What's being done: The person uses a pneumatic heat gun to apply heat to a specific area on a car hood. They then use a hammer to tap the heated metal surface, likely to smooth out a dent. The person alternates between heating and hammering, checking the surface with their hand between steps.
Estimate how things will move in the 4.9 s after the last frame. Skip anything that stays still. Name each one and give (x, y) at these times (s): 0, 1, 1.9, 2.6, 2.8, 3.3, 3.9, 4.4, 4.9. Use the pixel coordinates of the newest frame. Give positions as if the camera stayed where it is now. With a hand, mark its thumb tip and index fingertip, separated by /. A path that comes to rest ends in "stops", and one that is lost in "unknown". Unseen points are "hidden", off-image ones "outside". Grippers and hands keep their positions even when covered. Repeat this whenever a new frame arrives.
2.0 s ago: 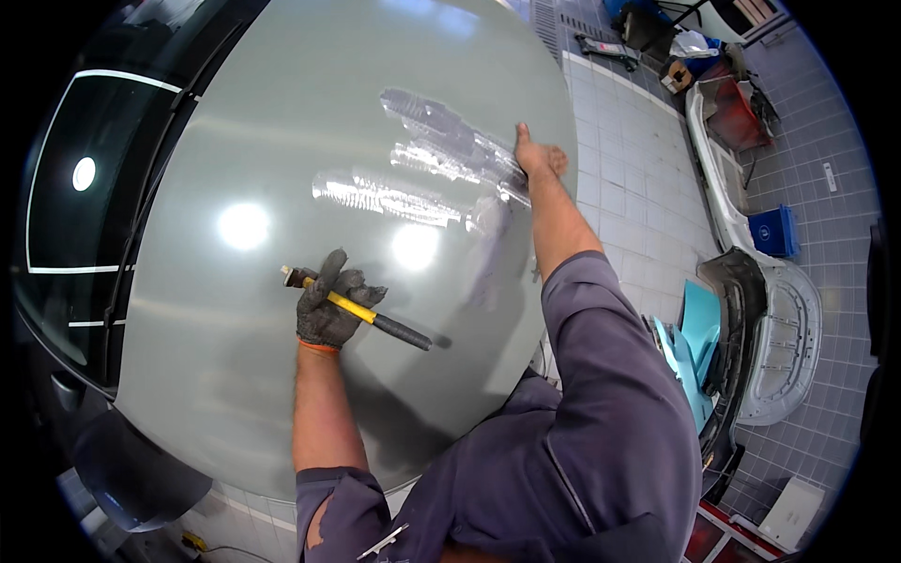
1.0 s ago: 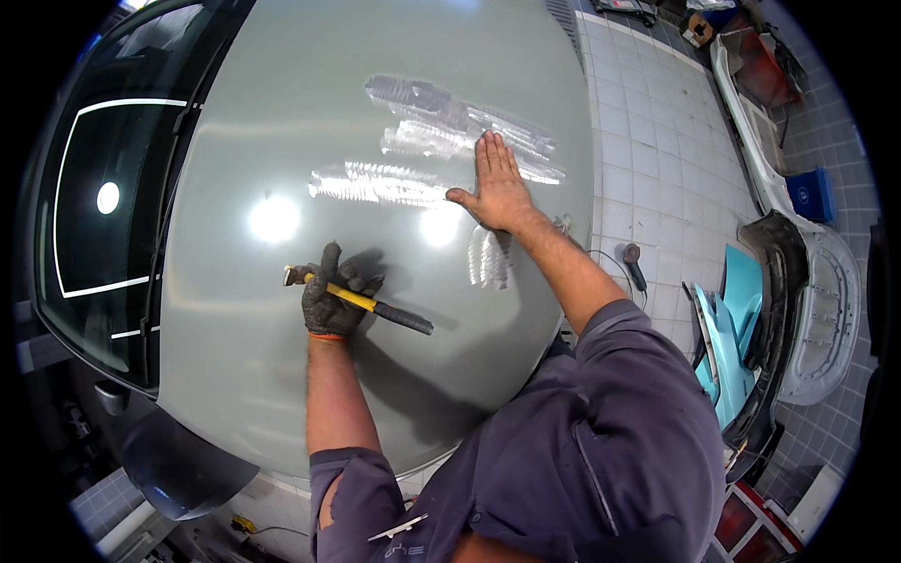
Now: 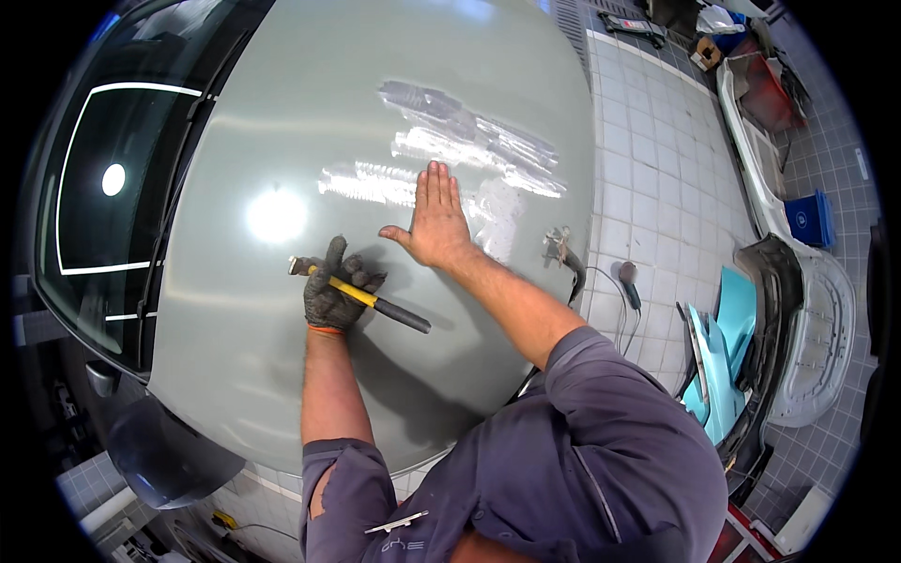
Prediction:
yellow-handled hammer: (359, 294) (470, 161) (462, 164) (435, 147) (430, 143) (443, 154) (419, 143) (424, 150) (487, 156)
left hand: (318, 270)/(339, 238) (427, 213)/(396, 191) (415, 208)/(396, 191) (416, 211)/(395, 193) stops
right hand: (385, 229)/(427, 172) (471, 173)/(485, 189) (472, 173)/(495, 167) (441, 161)/(463, 152) (438, 159)/(459, 148) (446, 162)/(464, 152) (419, 153)/(440, 145) (429, 162)/(449, 151) (495, 170)/(510, 163)

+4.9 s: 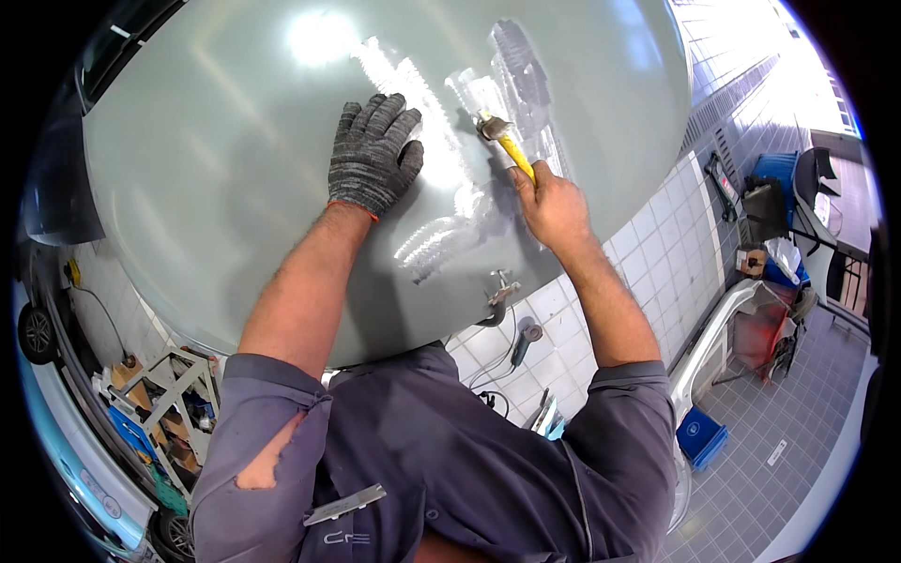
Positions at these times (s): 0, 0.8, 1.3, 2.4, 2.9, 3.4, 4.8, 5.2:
yellow-handled hammer: (524, 165) (560, 179) (555, 325) (423, 550) (426, 551) hidden hidden hidden
angle grinder: (525, 342) (525, 342) (525, 342) (525, 342) (525, 342) (518, 339) (607, 481) (583, 517)
metal ground clamp with black cable: (501, 291) (501, 291) (501, 291) (501, 291) (501, 291) hidden (477, 239) (481, 249)
left hand: (409, 142)/(414, 114) (470, 176)/(482, 107) (462, 217)/(493, 157) (359, 250)/(376, 210) (438, 164)/(460, 135) (513, 208)/(512, 174) (509, 311)/(502, 315) (505, 322)/(493, 324)
right hand: (516, 177)/(534, 184) (539, 180)/(538, 198) (539, 314)/(520, 329) (424, 547)/(424, 552) (493, 381)/(503, 379) (508, 347)/(521, 353) (616, 501)/(627, 462) (597, 531)/(607, 499)

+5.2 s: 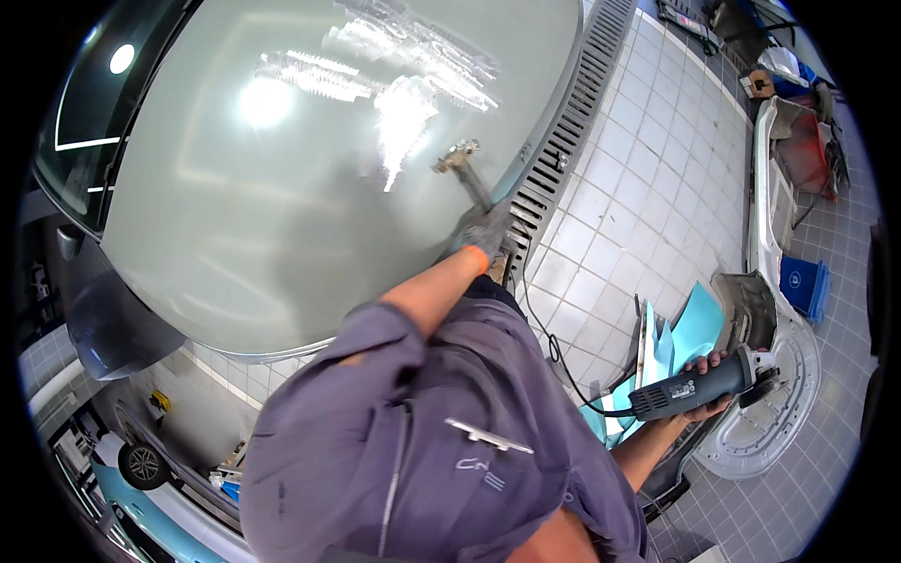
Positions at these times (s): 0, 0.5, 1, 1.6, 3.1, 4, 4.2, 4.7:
angle grinder: (704, 386) (695, 400) (675, 300) (505, 197) (408, 209) (434, 171) (415, 125) (438, 141)
metal ground clamp with black cable: (456, 158) (663, 200) hidden hidden hidden hidden hidden hidden
left hand: (510, 204)/(504, 216) (647, 251)/(627, 238) (586, 293)/(586, 282) (487, 172)/(511, 176) (400, 198)/(431, 192) (430, 182)/(446, 164) (419, 147)/(457, 135) (430, 149)/(463, 142)
right hand: (728, 398)/(723, 352) (718, 418)/(721, 352) (691, 301)/(686, 258) (483, 193)/(527, 162) (421, 240)/(439, 186) (461, 193)/(450, 140) (448, 165)/(440, 113) (471, 169)/(460, 114)

